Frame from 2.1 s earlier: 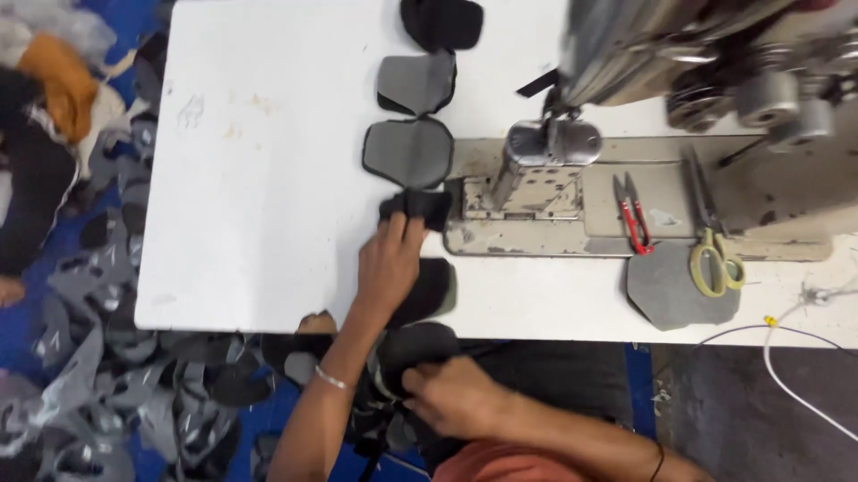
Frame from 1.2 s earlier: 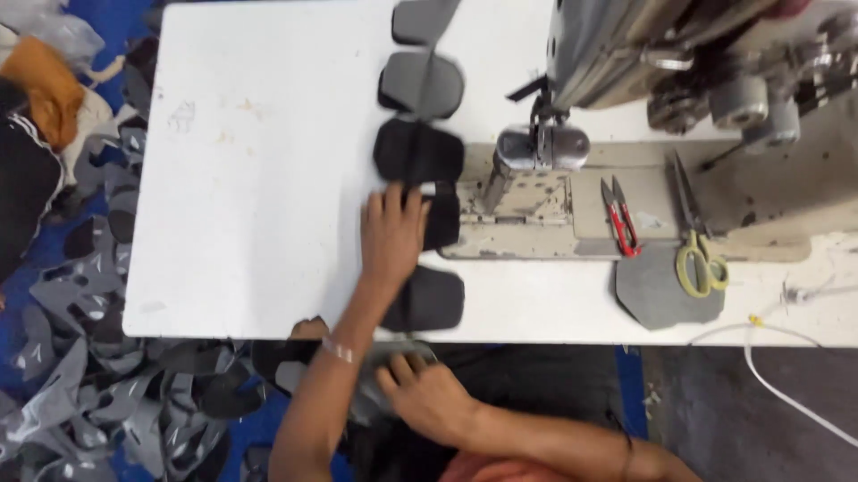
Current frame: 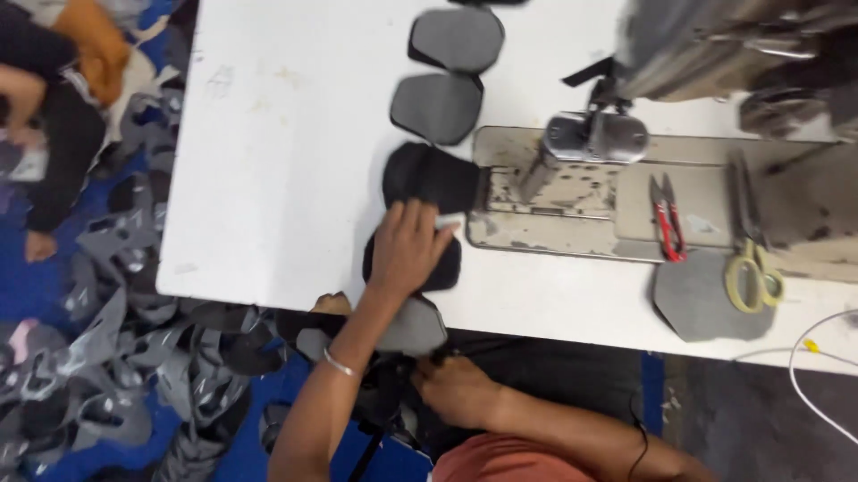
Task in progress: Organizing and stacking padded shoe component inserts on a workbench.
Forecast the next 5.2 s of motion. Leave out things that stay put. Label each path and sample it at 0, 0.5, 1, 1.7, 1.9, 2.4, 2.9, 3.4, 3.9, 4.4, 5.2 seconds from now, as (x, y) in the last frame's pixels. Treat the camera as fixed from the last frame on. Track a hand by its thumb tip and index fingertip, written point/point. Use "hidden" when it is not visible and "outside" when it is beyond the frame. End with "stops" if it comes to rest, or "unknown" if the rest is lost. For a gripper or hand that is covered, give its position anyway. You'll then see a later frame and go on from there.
stitched chain of black and gray shoe pads: (426, 194) (425, 189) (453, 197) (441, 180) (467, 195) (429, 200) (449, 213) (434, 187) (436, 206) (412, 200) (404, 226)
left hand: (454, 224)/(431, 212) (431, 305)/(413, 324) (487, 198)/(460, 192) (440, 293)/(428, 293) (471, 180)/(451, 164) (435, 296)/(419, 279) (466, 253)/(446, 227) (440, 272)/(433, 264) (434, 253)/(416, 242) (437, 262)/(421, 250) (411, 280)/(401, 304)
right hand: (430, 396)/(421, 376) (369, 245)/(398, 201) (392, 360)/(401, 348) (416, 175)/(428, 162) (408, 280)/(418, 269) (402, 234)/(435, 188) (404, 316)/(406, 298) (408, 240)/(434, 193) (409, 270)/(411, 263) (402, 351)/(405, 333) (381, 171)/(406, 123)

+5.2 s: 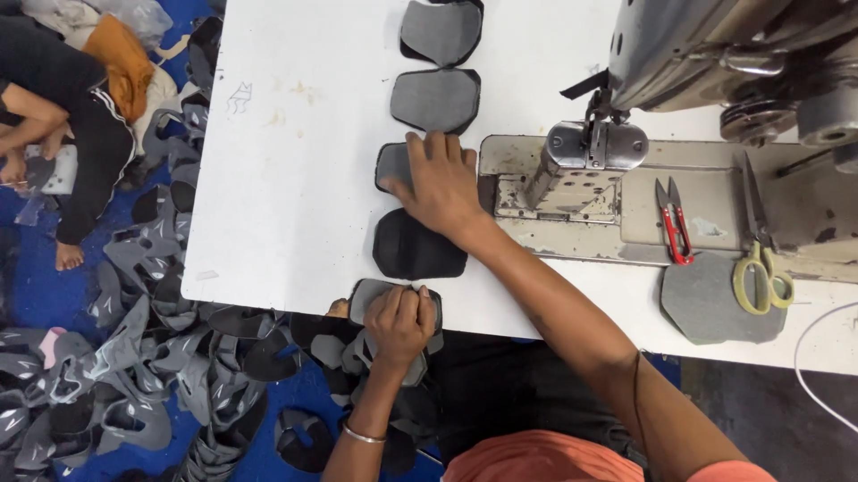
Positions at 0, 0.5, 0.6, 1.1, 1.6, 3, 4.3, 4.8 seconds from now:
stitched chain of black and gray shoe pads: (413, 234) (434, 205) (447, 207) (419, 203) (442, 210) (434, 231) (418, 220) (451, 220)
left hand: (422, 285)/(413, 310) (431, 262)/(405, 258) (464, 230)/(428, 215) (426, 331)/(411, 339) (434, 231)/(408, 200) (444, 272)/(441, 261) (427, 348)/(434, 326) (472, 206)/(449, 161)
right hand: (390, 182)/(412, 137) (408, 322)/(411, 302) (406, 335)/(412, 322) (398, 247)/(432, 171) (407, 329)/(405, 314) (418, 301)/(438, 268) (387, 224)/(413, 168) (421, 312)/(422, 306)

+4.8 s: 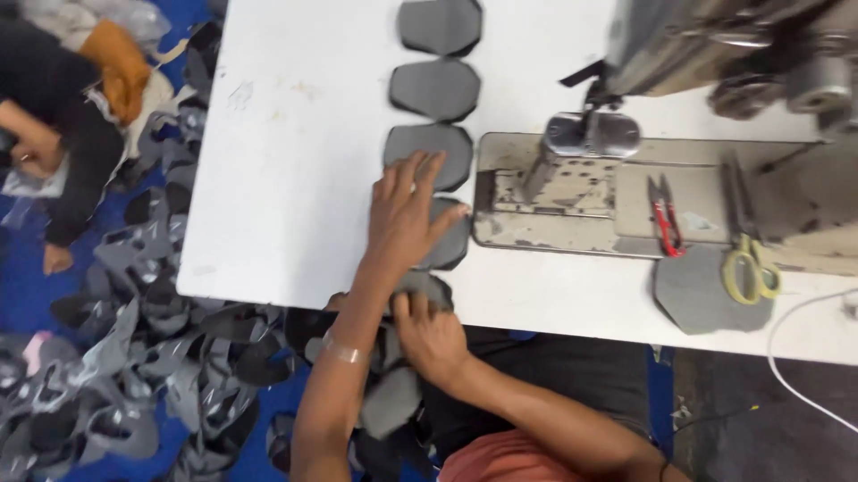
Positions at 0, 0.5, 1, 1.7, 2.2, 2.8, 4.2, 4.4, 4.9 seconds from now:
stitched chain of black and gray shoe pads: (437, 221) (411, 201) (445, 216) (430, 206) (443, 195) (450, 218) (415, 181) (401, 193) (411, 220)
left hand: (457, 206)/(434, 162) (435, 317)/(432, 301) (424, 292)/(404, 266) (443, 326)/(432, 317) (440, 152)/(426, 141) (469, 167)/(457, 136) (438, 243)/(432, 228) (433, 300)/(424, 287) (387, 241)/(367, 226)
right hand: (408, 313)/(409, 306) (392, 235)/(421, 178) (403, 309)/(410, 290) (390, 235)/(414, 172) (411, 294)/(412, 292) (410, 326)/(411, 323) (415, 318)/(415, 280) (373, 229)/(395, 159) (383, 270)/(391, 259)

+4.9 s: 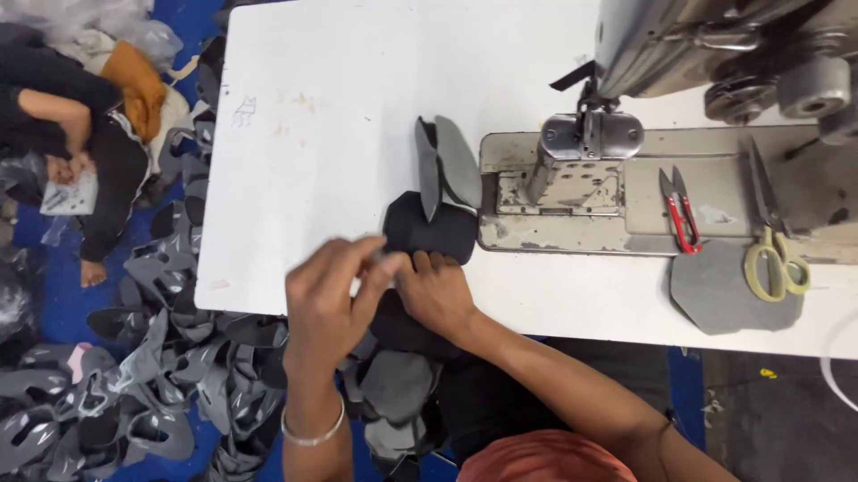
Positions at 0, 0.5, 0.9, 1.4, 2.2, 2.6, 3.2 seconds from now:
stitched chain of black and gray shoe pads: (429, 230) (424, 237) (416, 229) (436, 229) (442, 235) (432, 287) (317, 355)
left hand: (402, 260)/(382, 245) (361, 254)/(334, 231) (305, 258)/(274, 197) (455, 171)/(443, 140) (429, 184)/(450, 159) (449, 327)/(420, 251) (290, 362)/(266, 347)
right hand: (401, 280)/(408, 270) (390, 284)/(404, 277) (386, 291)/(403, 273) (393, 305)/(400, 263) (464, 330)/(446, 298) (463, 316)/(450, 298) (431, 322)/(422, 303)

